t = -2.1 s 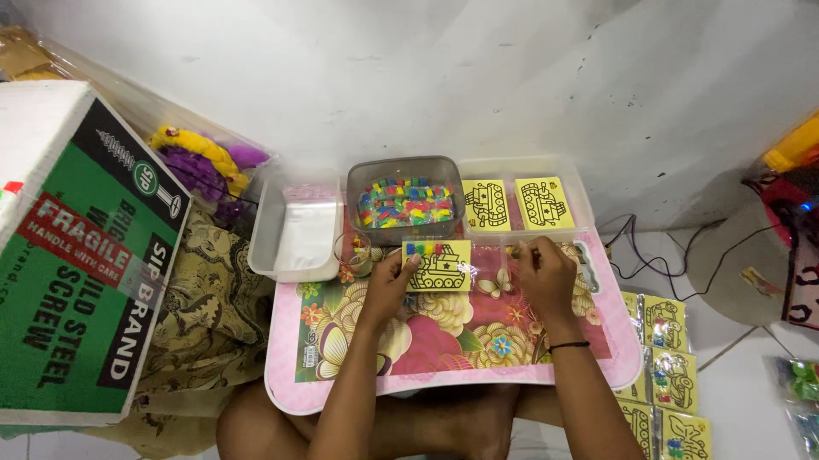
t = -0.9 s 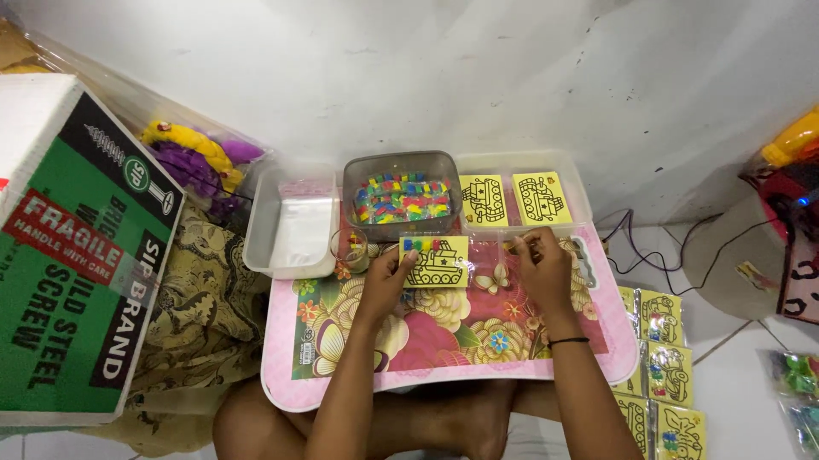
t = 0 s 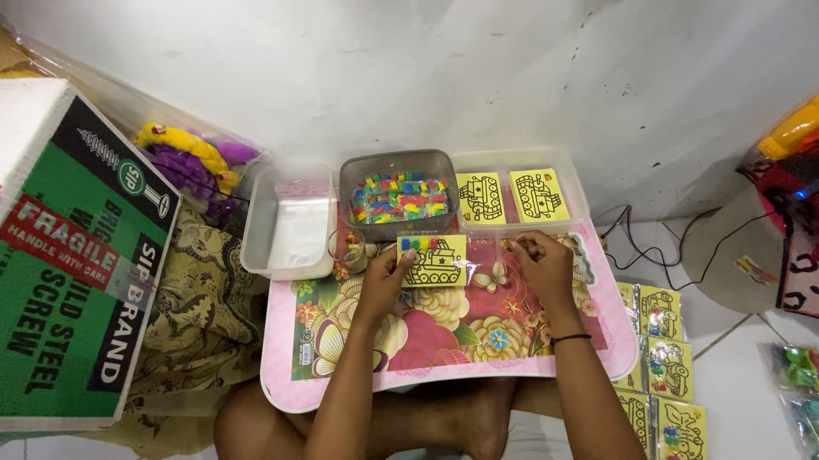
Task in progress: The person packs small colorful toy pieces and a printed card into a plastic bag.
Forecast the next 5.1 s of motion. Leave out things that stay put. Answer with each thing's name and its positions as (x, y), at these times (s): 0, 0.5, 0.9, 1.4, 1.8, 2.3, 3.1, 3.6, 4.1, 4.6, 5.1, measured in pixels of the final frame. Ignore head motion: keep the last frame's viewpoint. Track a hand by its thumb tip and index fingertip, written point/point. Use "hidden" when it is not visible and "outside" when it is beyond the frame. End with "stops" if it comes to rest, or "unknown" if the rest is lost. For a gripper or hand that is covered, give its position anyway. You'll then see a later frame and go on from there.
left hand: (412, 253)/(421, 254) (412, 251)/(423, 251) (412, 251)/(422, 251) (409, 251)/(419, 252) (404, 250)/(416, 249) (409, 255)/(423, 256) (423, 272)/(421, 256) (419, 269)/(416, 251) stops
right hand: (512, 243)/(515, 241) (514, 243)/(520, 241) (518, 239)/(524, 237) (509, 245)/(510, 244) (496, 258)/(491, 249) (465, 269)/(457, 264) (448, 276)/(442, 267) (463, 264)/(461, 259) (447, 272)/(452, 262) (441, 278)/(438, 258) (438, 279)/(436, 254)

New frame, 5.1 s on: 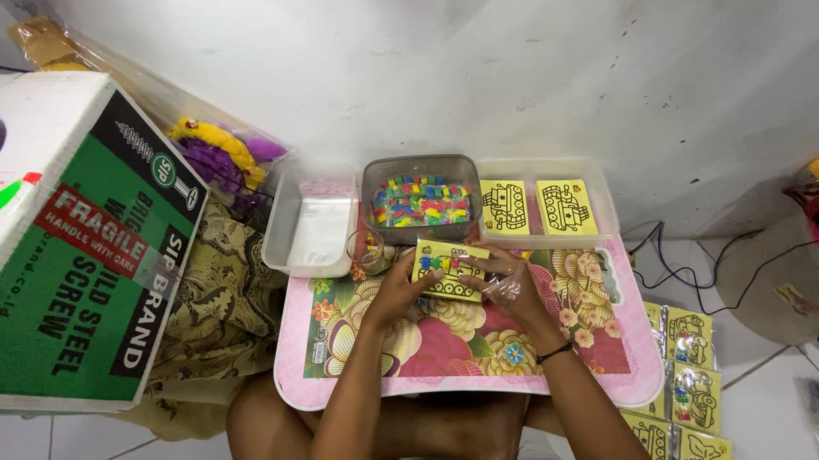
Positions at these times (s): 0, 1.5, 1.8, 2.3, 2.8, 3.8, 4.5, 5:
clear plastic bag with yellow ship card and colorful pieces: (450, 271) (452, 271) (451, 270) (452, 271) (454, 271) (445, 250) (489, 276) (472, 277)
left hand: (441, 272)/(440, 252) (441, 272)/(440, 251) (440, 270)/(438, 251) (441, 270)/(439, 252) (442, 271)/(441, 251) (435, 260)/(433, 248) (462, 269)/(462, 265) (461, 272)/(465, 263)
right hand: (463, 284)/(462, 258) (464, 284)/(461, 263) (464, 284)/(462, 263) (465, 284)/(463, 264) (462, 286)/(463, 263) (552, 243)/(528, 261) (517, 259)/(519, 266) (494, 264)/(493, 269)

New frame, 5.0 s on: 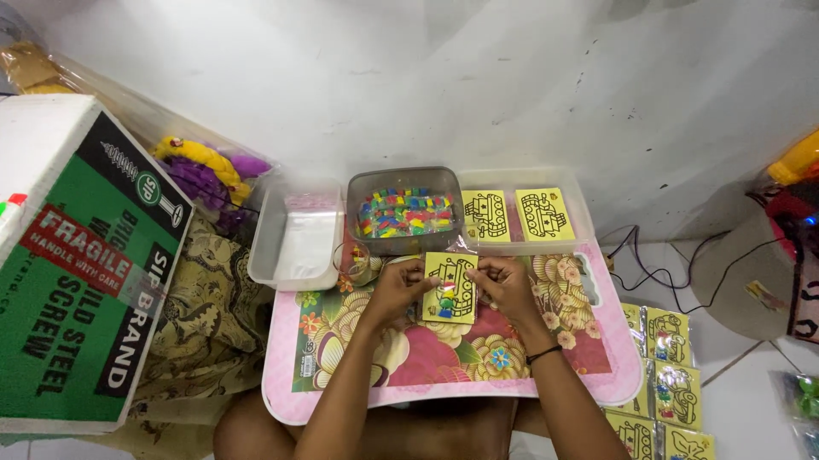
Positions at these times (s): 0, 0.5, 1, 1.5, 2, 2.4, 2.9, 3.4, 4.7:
left hand: (438, 281)/(441, 272) (431, 279)/(433, 272) (421, 266)/(415, 249) (421, 266)/(421, 248) (420, 266)/(419, 264) (419, 263)/(414, 263) (417, 262)/(417, 264) (414, 260)/(418, 263) (419, 264)/(417, 264)
right hand: (470, 273)/(469, 277) (472, 267)/(471, 266) (471, 274)/(478, 238) (468, 275)/(463, 251) (473, 269)/(468, 257) (473, 265)/(470, 262) stops

